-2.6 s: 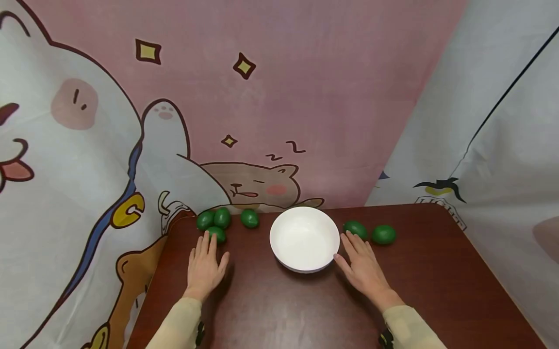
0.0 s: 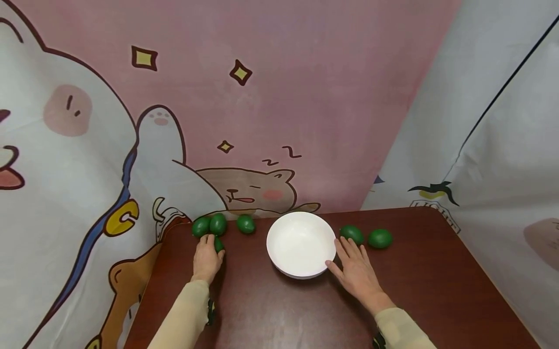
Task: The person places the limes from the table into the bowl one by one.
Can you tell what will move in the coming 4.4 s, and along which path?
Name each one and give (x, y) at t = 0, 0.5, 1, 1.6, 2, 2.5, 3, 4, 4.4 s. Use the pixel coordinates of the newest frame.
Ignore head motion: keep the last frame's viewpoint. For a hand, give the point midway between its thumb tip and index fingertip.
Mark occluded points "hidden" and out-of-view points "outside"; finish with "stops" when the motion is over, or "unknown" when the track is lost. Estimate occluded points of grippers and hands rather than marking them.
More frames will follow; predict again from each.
green lime: (216, 245) (217, 250) (219, 252) (223, 256) (224, 257) (229, 259) (229, 258) (240, 249) (245, 246)
left hand: (224, 244) (227, 248) (230, 252) (232, 255) (234, 257) (235, 261) (235, 260) (247, 250) (252, 246)

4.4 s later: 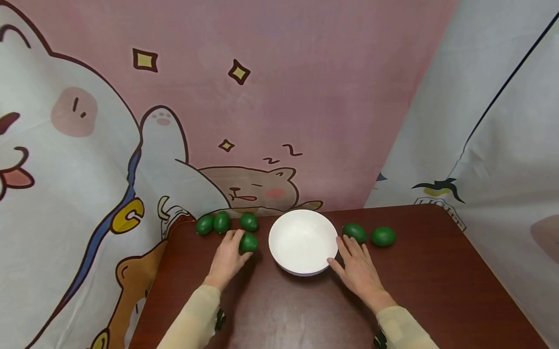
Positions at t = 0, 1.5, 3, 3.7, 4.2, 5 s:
green lime: (247, 243) (276, 240) (292, 254) (295, 258) (297, 258) (296, 253)
left hand: (254, 243) (283, 240) (301, 254) (303, 259) (305, 260) (303, 253)

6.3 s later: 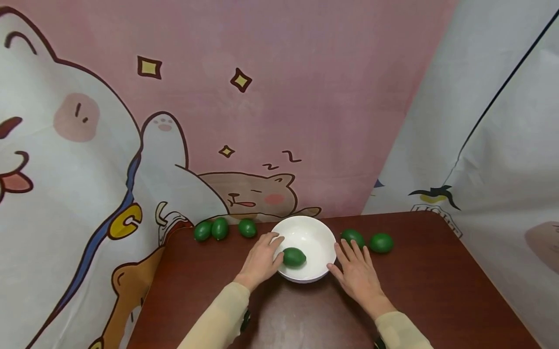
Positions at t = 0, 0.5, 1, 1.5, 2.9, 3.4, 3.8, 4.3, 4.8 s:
left hand: (289, 246) (279, 242) (272, 238) (266, 234) (259, 228) (257, 226) (258, 228) (259, 231) (259, 236)

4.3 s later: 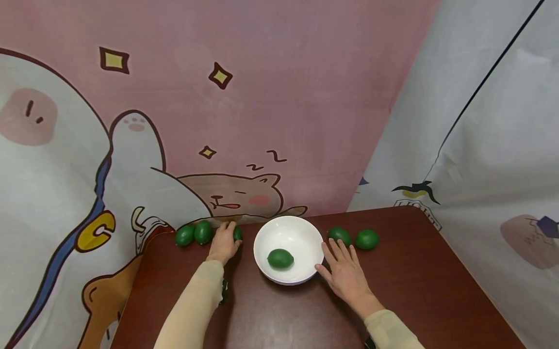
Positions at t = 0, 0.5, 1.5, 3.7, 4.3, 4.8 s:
green lime: (234, 233) (234, 236) (236, 244) (239, 241) (244, 234) (250, 230)
left hand: (245, 233) (244, 239) (247, 245) (249, 238) (254, 230) (261, 227)

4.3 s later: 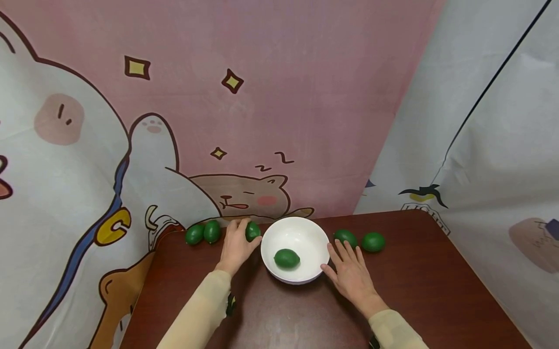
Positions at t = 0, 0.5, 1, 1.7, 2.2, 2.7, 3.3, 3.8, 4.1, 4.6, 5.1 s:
green lime: (252, 232) (258, 228) (267, 227) (281, 230) (285, 233) (286, 238) (288, 240) stops
left hand: (261, 229) (268, 226) (277, 225) (291, 227) (295, 232) (297, 236) (298, 238) (300, 239) stops

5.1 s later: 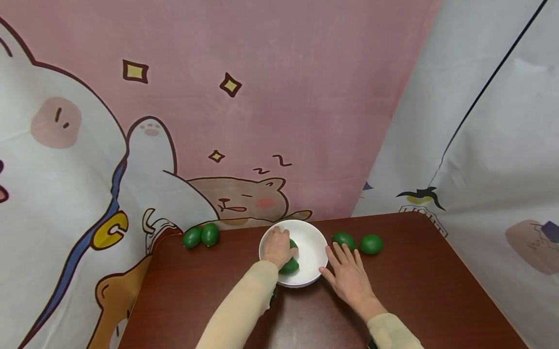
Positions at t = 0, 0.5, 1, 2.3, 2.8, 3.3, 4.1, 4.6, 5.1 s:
left hand: (297, 246) (297, 241) (292, 239) (265, 236) (254, 238) (245, 240) (234, 243) (228, 245) (224, 243)

